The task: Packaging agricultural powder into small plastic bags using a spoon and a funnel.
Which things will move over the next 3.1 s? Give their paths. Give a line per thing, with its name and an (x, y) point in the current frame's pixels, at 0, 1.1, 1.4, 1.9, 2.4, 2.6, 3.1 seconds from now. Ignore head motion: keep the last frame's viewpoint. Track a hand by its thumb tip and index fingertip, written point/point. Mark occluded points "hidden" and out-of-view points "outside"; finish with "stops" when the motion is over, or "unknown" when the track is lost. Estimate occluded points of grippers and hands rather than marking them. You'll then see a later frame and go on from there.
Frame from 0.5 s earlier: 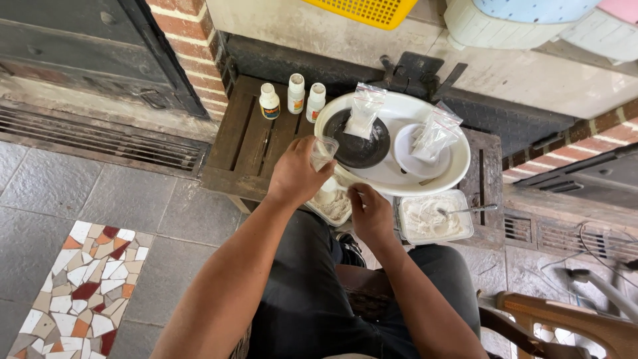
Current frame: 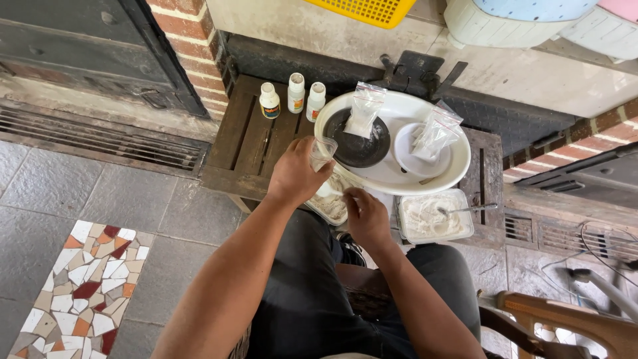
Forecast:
right hand: (346, 196)/(344, 194) (358, 203)/(357, 200) (361, 199)/(361, 196) (360, 201)/(358, 196) stops

